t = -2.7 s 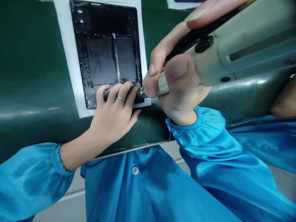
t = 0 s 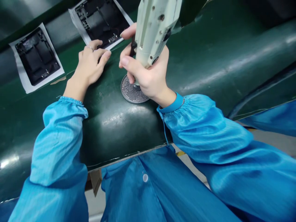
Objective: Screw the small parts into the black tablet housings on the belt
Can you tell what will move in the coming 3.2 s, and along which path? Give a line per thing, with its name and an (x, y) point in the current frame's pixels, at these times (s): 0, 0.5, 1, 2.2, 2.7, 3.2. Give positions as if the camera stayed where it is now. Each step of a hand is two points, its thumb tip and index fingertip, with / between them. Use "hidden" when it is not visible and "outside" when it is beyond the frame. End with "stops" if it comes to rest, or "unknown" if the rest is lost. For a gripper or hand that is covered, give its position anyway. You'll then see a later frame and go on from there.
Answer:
pale green electric screwdriver: (155, 31) (155, 26) (155, 29) (134, 61) (133, 63) (139, 62)
black tablet housing on white sheet: (102, 22) (94, 16) (89, 76) (88, 97) (91, 95) (92, 94)
left hand: (110, 57)/(108, 54) (105, 54)/(103, 48) (88, 117)/(94, 107) (116, 108)/(117, 104) (120, 119)/(122, 114) (117, 120)/(123, 116)
right hand: (122, 58)/(124, 37) (126, 59)/(123, 38) (123, 57)/(124, 41) (125, 70)/(118, 49) (127, 70)/(117, 46) (125, 67)/(127, 60)

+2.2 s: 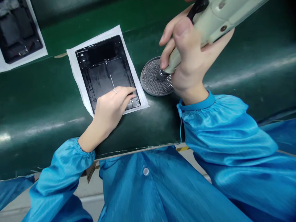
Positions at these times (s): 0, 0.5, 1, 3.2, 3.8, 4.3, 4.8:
pale green electric screwdriver: (215, 22) (212, 25) (210, 30) hidden (150, 82) (162, 71) (175, 59)
left hand: (132, 96)/(134, 91) (135, 108)/(139, 104) (130, 109)/(138, 106) (138, 117)/(140, 105) (137, 115)/(142, 106) (137, 116)/(143, 106) (135, 111)/(140, 104)
right hand: (202, 32)/(183, 2) (202, 34)/outside (198, 30)/(177, 30) unknown

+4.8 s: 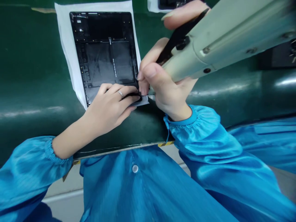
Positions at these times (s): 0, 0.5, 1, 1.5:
pale green electric screwdriver: (222, 40) (294, 1) outside outside
left hand: (133, 106)/(138, 99) (129, 103)/(135, 95) stops

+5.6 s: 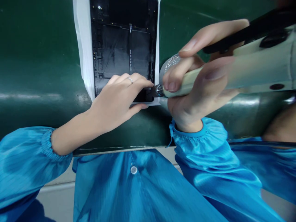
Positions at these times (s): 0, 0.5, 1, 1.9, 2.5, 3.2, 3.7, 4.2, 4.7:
black tablet housing on white sheet: (125, 46) (126, 47) (124, 46) (134, 44) (139, 39) hidden hidden hidden hidden
left hand: (143, 103)/(152, 90) (145, 103)/(152, 90) (142, 99)/(149, 89) (88, 91)/(82, 98) (81, 80)/(74, 84) (83, 14)/outside outside outside outside

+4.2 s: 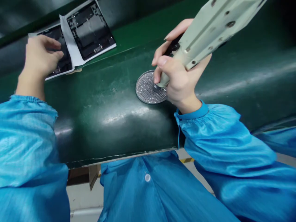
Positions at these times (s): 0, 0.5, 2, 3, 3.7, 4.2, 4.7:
pale green electric screwdriver: (210, 32) (202, 35) (209, 29) (202, 43) (179, 63) (183, 63) (183, 66)
black tablet housing on white sheet: (56, 52) (48, 52) (82, 89) (112, 92) stops
small black part: hidden hidden hidden (106, 111) (102, 111) (122, 104) (133, 112)
left hand: (64, 57)/(60, 49) (59, 79)/(62, 72) (96, 118)/(102, 119) (112, 114)/(115, 108) (110, 113)/(107, 111) (124, 102)/(127, 94) (136, 111)/(139, 111)
right hand: (162, 59)/(163, 45) (164, 60)/(164, 43) (160, 58)/(163, 43) (160, 55)/(165, 42) (164, 64)/(170, 43) (165, 57)/(170, 44) (165, 58)/(169, 46)

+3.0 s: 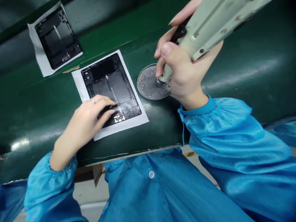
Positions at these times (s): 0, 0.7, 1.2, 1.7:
pale green electric screwdriver: (213, 26) (185, 53) (189, 53) (190, 56)
small black part: (106, 110) (102, 110) (122, 101) (134, 110)
left hand: (113, 112)/(115, 106) (110, 112)/(107, 110) (125, 99)/(127, 91) (137, 109)/(140, 108)
right hand: (163, 44)/(168, 29) (168, 55)/(175, 29) (168, 47)/(174, 31) (168, 49)/(173, 33)

